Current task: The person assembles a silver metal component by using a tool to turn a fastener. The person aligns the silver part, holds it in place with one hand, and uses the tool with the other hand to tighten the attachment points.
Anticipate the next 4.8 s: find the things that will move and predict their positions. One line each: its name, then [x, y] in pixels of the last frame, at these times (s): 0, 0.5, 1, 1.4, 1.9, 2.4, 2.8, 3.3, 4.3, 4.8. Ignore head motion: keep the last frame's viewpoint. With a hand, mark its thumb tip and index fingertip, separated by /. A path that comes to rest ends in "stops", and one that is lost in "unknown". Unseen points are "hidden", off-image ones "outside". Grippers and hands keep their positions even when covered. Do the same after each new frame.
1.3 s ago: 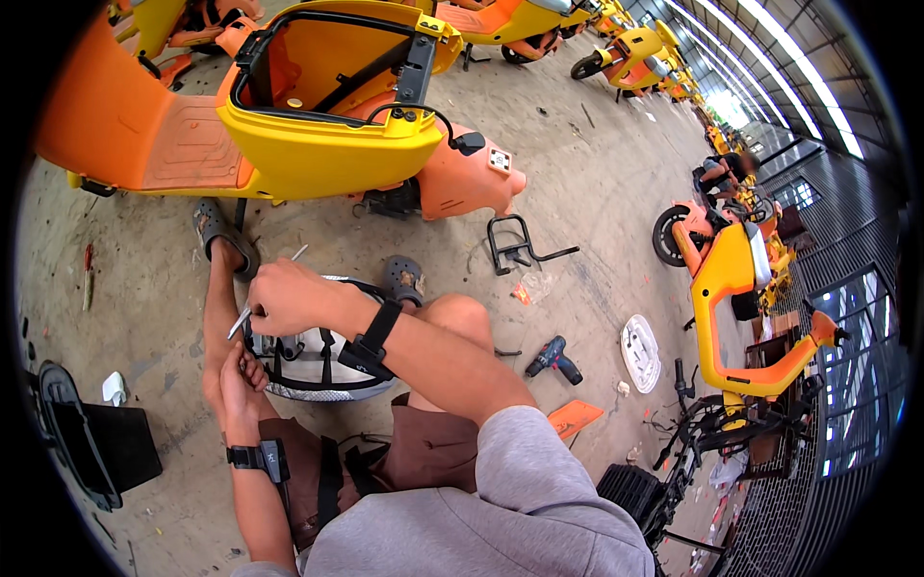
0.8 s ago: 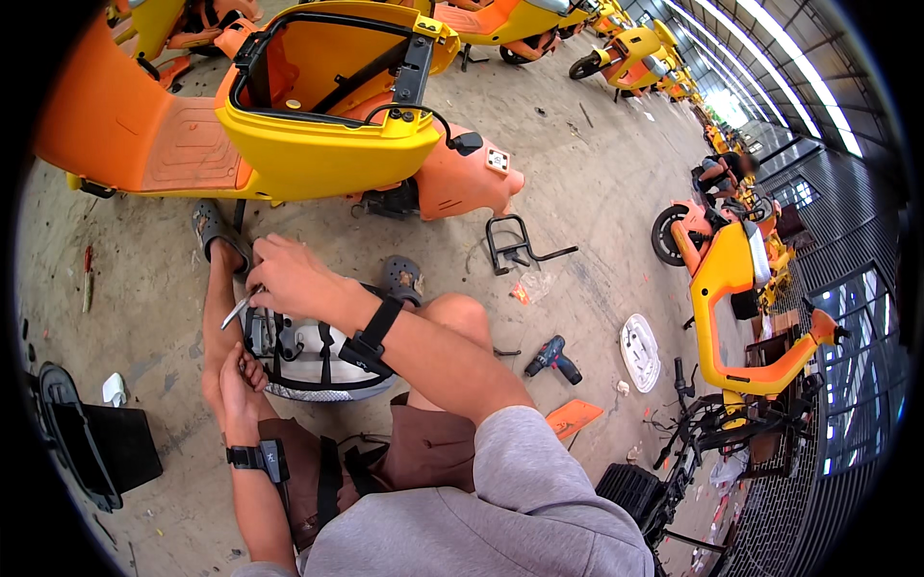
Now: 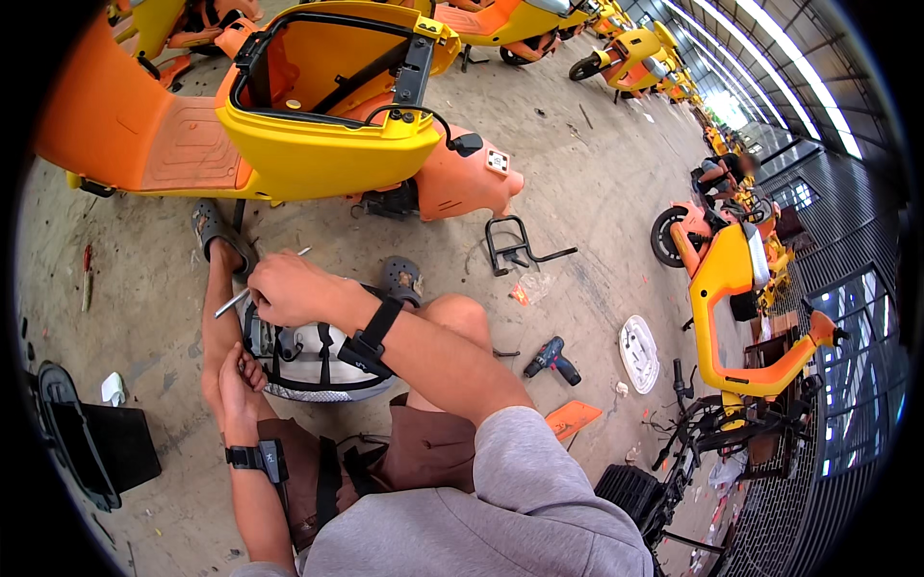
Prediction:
silver T-handle socket wrench: [254, 288] [270, 266] [269, 278] [271, 229] [293, 237] [295, 246] [296, 245] [298, 248] [291, 250] [288, 250]
left hand: [235, 342]/[242, 360] [236, 341]/[242, 359] [243, 343]/[252, 357] [266, 332]/[268, 334] [262, 348]/[263, 351] [262, 351]/[260, 350] [259, 352]/[258, 349] [263, 349]/[263, 349] stops
right hand: [265, 304]/[267, 299] [272, 270]/[275, 263] [262, 281]/[264, 269] [259, 236]/[262, 221] [264, 236]/[265, 224] [264, 241]/[266, 232] stops

